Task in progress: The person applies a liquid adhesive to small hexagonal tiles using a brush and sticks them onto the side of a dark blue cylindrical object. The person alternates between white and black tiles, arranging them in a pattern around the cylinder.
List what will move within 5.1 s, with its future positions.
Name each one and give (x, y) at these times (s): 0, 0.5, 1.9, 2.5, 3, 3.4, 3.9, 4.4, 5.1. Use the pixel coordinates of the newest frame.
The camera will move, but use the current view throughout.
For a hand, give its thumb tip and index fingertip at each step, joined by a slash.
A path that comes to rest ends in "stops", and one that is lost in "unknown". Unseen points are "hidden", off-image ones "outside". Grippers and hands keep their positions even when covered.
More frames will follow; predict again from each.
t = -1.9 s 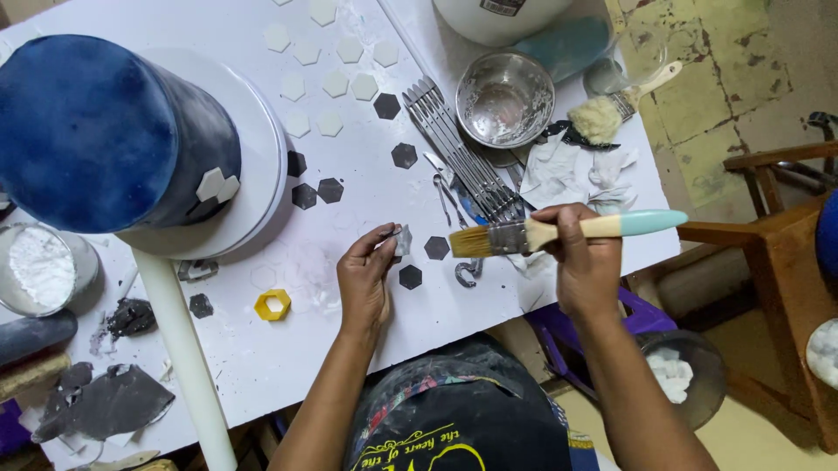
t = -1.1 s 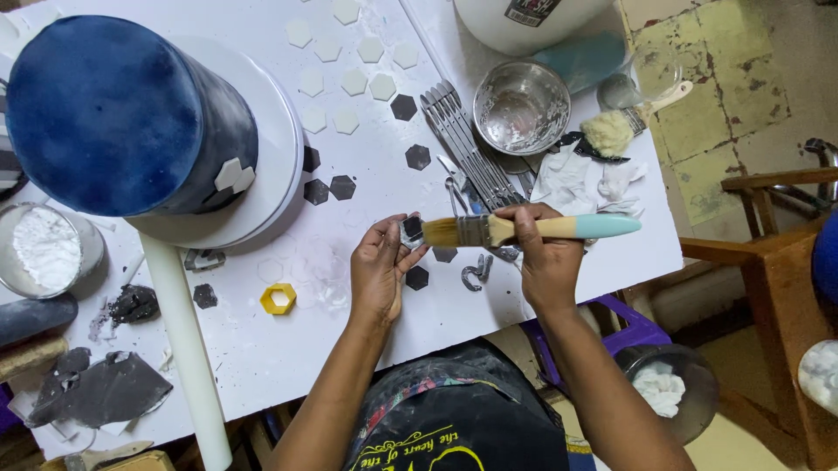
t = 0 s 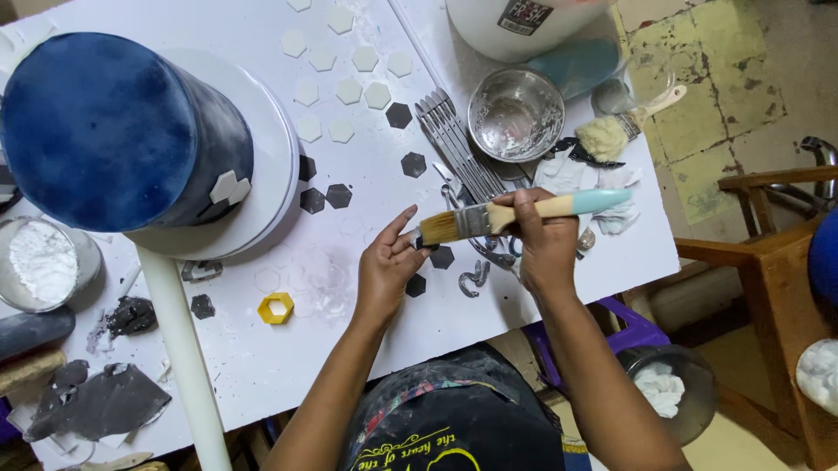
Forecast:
paintbrush with teal-tipped handle: (517, 213) (530, 206) (555, 230) stops
black hexagonal tile: (422, 238) (432, 240) (322, 196) (214, 199) (207, 186) stops
left hand: (430, 253)/(414, 211) (426, 259)/(417, 208) (301, 250)/(272, 242) (214, 211)/(205, 214) (200, 202)/(196, 205) (203, 201)/(199, 210) (203, 201)/(196, 220) (206, 222)/(202, 241) (209, 226)/(200, 226)
right hand: (519, 190)/(503, 202) (533, 186)/(518, 198) (336, 197)/(336, 191) (214, 183)/(216, 179) (208, 170)/(208, 165) (208, 170)/(210, 167) (203, 174)/(227, 149) (222, 169)/(228, 157) (209, 174)/(216, 163)

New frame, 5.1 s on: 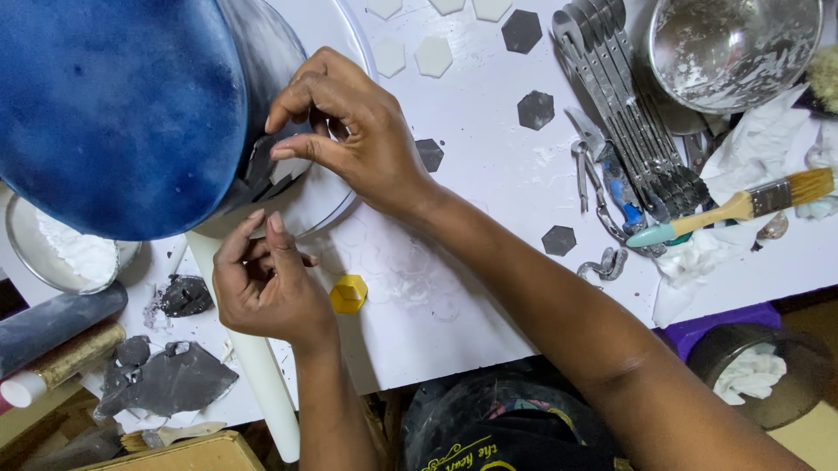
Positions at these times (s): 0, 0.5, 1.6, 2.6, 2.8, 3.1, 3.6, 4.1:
small crumpled white tissue: (691, 259) (691, 259) (691, 259) (691, 259) (691, 259) (691, 259) (713, 268) (766, 277)
left hand: (268, 220)/(254, 218) (264, 215)/(250, 214) (278, 252)/(289, 225) (454, 231)/(440, 214) (449, 148)/(442, 138) (402, 84)/(495, 49) (670, 282)/(705, 252) (742, 306)/(739, 292)
right hand: (263, 148)/(273, 129) (256, 148)/(272, 130) (250, 177)/(292, 100) (678, 253)/(687, 240) (704, 253)/(703, 234) (719, 239)/(714, 217) (742, 268)/(766, 242) (773, 277)/(746, 285)

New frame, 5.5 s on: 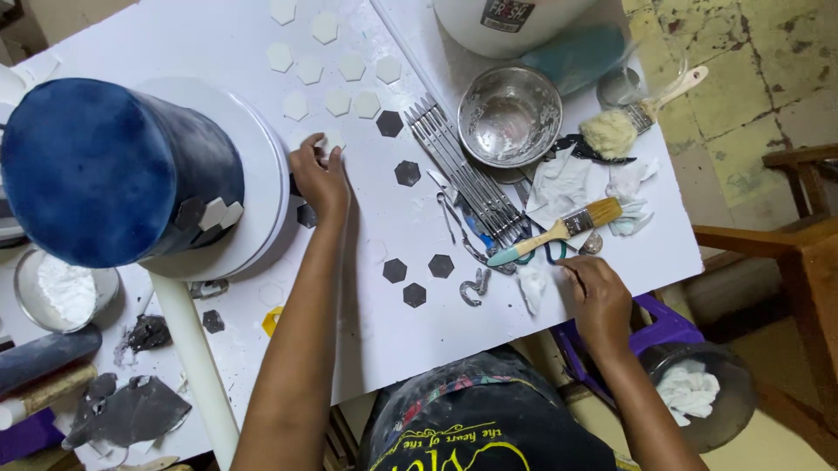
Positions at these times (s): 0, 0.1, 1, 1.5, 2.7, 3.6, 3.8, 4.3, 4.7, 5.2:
paintbrush with teal-tipped handle: (557, 232) (557, 232) (677, 245) (547, 239) (595, 242) (553, 229) stops
white hexagonal tile: (333, 140) (331, 141) (392, 172) (436, 257) (445, 260) (312, 288) (257, 289) (185, 254) (183, 245) (185, 241)
left hand: (337, 150)/(328, 141) (338, 143)/(322, 134) (390, 177)/(391, 168) (447, 278)/(434, 235) (429, 260)/(433, 233) (305, 290)/(319, 262) (224, 293)/(255, 265) (181, 262)/(167, 264) (173, 254)/(164, 258) (170, 253)/(167, 255)
right hand: (562, 268)/(556, 262) (568, 255)/(563, 241) (678, 237)/(676, 233) (550, 228)/(547, 228) (579, 236)/(581, 238) (303, 293)/(309, 286) (254, 281)/(264, 276) (194, 248)/(201, 235) (208, 245)/(218, 238) (200, 242)/(249, 163)

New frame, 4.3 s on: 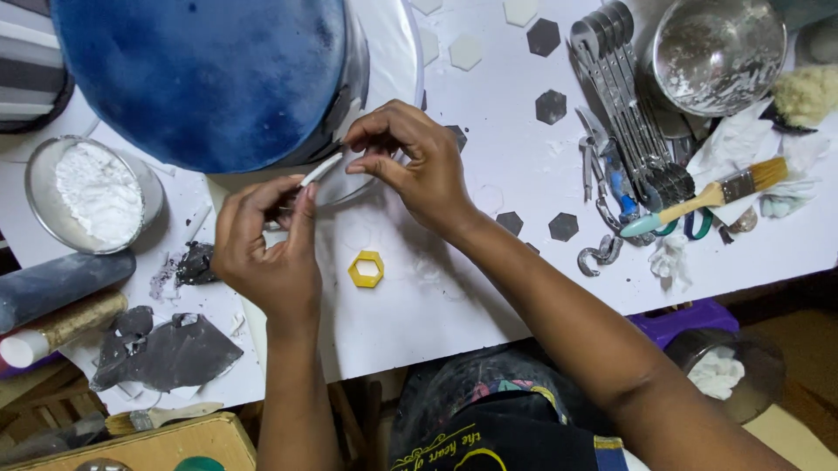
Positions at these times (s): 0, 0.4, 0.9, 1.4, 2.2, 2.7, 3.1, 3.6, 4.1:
paintbrush with teal-tipped handle: (707, 196) (707, 196) (707, 196) (707, 196) (707, 196) (707, 196) (707, 196) outside (797, 196)
white hexagonal tile: (322, 167) (319, 156) (320, 150) stops
black hexagonal tile: (509, 224) (509, 224) (509, 224) (509, 224) (509, 224) (509, 224) (509, 226) (503, 220) (531, 222)
left hand: (312, 178)/(297, 178) (305, 165)/(296, 169) (304, 164)/(298, 166) (306, 153)/(287, 172) (323, 162)/(263, 197) (429, 223)/(411, 216) (513, 245)/(508, 219) (506, 224)/(501, 216) (529, 225)/(533, 215)
right hand: (340, 161)/(348, 143) (351, 160)/(362, 152) (324, 156)/(429, 48) (314, 143)/(423, 23) (359, 164)/(453, 44) (666, 241)/(652, 228) (728, 218)/(723, 202) outside (828, 196)/(807, 186)

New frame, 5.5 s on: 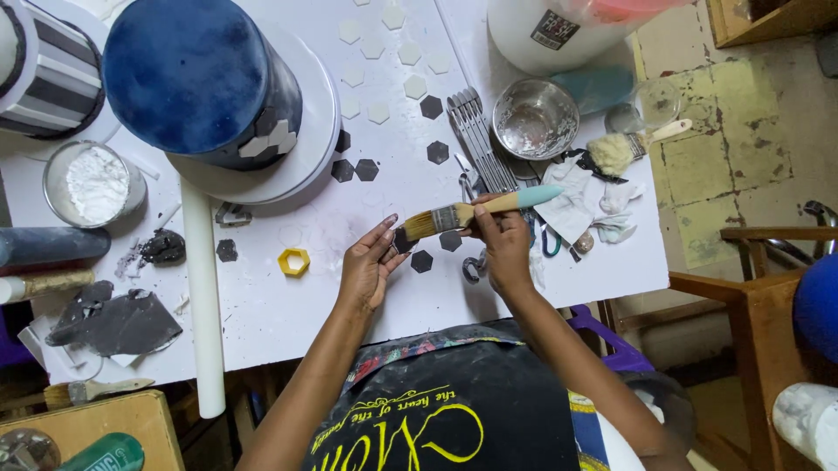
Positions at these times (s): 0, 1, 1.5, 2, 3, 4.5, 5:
paintbrush with teal-tipped handle: (477, 209) (485, 219) (492, 225) (506, 228) (575, 218) (537, 207) (537, 207)
black hexagonal tile: (403, 239) (416, 243) (427, 248) (436, 249) (417, 241) (341, 212) (314, 145)
left hand: (389, 235)/(391, 221) (399, 225)/(418, 222) (412, 228)/(432, 230) (427, 239)/(434, 235) (410, 232)/(419, 227) (336, 202)/(351, 200) (303, 211)/(298, 197)
right hand: (478, 207)/(473, 205) (486, 213)/(480, 212) (493, 220)/(487, 217) (507, 223)/(502, 221) (570, 219)/(565, 211) (333, 192)/(335, 195) (316, 137)/(321, 130)

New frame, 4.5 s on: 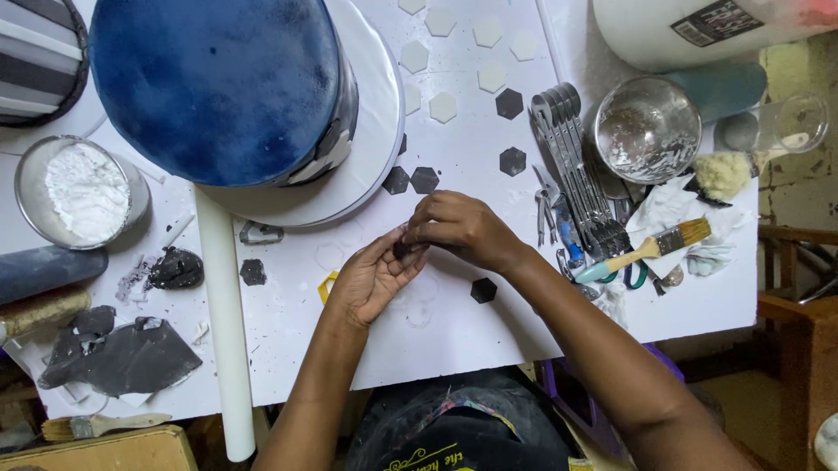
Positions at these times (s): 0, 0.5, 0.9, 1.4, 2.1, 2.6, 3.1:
black hexagonal tile: (403, 246) (374, 161) (346, 163) (342, 158) (340, 156) (340, 154) (331, 155)
left hand: (395, 230)/(410, 226) (350, 237)/(342, 216) (334, 235)/(327, 230) (335, 232)/(332, 225) (338, 230)/(336, 229) (342, 229)/(341, 226) (342, 229)/(342, 222)
right hand: (407, 234)/(407, 236) (381, 154)/(386, 144) (356, 155)/(355, 150) (347, 150)/(350, 147) (342, 148)/(350, 146) (336, 150)/(355, 139) (321, 163)/(401, 63)

